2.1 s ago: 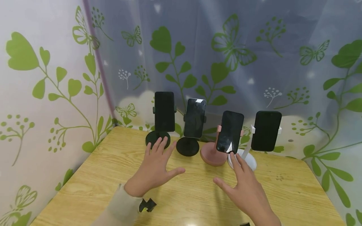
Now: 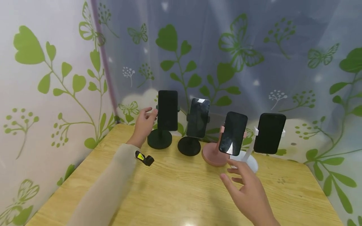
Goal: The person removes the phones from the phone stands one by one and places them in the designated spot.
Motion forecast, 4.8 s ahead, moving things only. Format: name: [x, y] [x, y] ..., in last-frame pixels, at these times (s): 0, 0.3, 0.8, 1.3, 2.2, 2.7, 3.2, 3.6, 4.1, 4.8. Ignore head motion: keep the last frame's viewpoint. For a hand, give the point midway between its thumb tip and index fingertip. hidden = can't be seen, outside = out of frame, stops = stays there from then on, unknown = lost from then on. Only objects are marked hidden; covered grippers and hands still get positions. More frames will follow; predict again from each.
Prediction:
dark green phone stand: [160, 136] [160, 136] [162, 135] [162, 137] [159, 140] [155, 149] [151, 164] [164, 179] [183, 195] [188, 204]
black smartphone: [167, 110] [167, 110] [168, 110] [167, 111] [160, 113] [154, 119] [155, 130] [175, 143] [205, 165] [210, 174]
left hand: [156, 108] [156, 105] [161, 107] [157, 109] [148, 112] [145, 115] [146, 125] [166, 133] [194, 153] [201, 159]
right hand: [220, 164] [223, 163] [225, 163] [226, 162] [228, 161] [229, 161] [233, 160] [236, 160] [236, 162] [233, 163]

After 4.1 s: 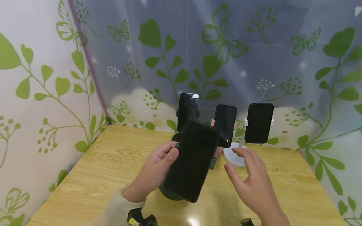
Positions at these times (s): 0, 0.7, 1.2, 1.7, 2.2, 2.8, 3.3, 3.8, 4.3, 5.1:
dark green phone stand: [171, 193] [178, 200] [181, 199] [185, 201] [184, 201] [183, 201] [180, 199] [179, 195] [183, 188] [184, 187]
black smartphone: [192, 161] [199, 169] [200, 172] [199, 170] [199, 169] [199, 170] [199, 171] [202, 171] [208, 170] [209, 169]
left hand: [183, 149] [191, 154] [190, 157] [190, 155] [186, 150] [187, 151] [187, 152] [189, 154] [192, 157] [193, 157]
right hand: [226, 155] [223, 157] [221, 159] [219, 161] [216, 166] [211, 170] [211, 171] [215, 169] [222, 166] [222, 164]

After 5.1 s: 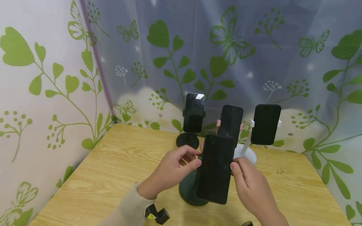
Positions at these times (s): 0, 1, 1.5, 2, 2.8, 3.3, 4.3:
left hand: [200, 157] [198, 150] [199, 158] [201, 158] [203, 160] [204, 161] [205, 162]
right hand: [229, 164] [224, 151] [204, 137] [201, 134] [206, 140] stops

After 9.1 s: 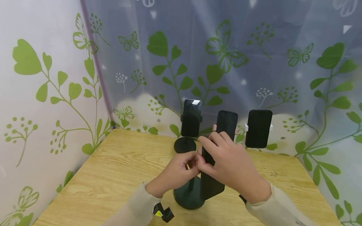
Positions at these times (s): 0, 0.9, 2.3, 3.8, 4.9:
black smartphone: [213, 169] [248, 183] [249, 200] [243, 191] [244, 195]
right hand: [200, 147] [241, 156] [244, 176] [233, 168] [229, 173]

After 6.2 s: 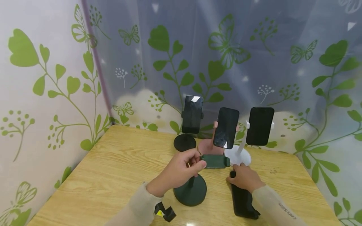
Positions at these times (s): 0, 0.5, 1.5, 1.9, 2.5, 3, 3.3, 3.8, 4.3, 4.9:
dark green phone stand: [191, 184] [191, 184] [193, 182] [192, 183] [192, 183] [190, 181] [183, 172] [158, 146] [149, 133] [149, 133]
left hand: [202, 162] [202, 162] [201, 162] [203, 160] [203, 155] [195, 149] [182, 137] [158, 116] [147, 105] [148, 107]
right hand: [227, 172] [231, 155] [228, 151] [223, 156] stops

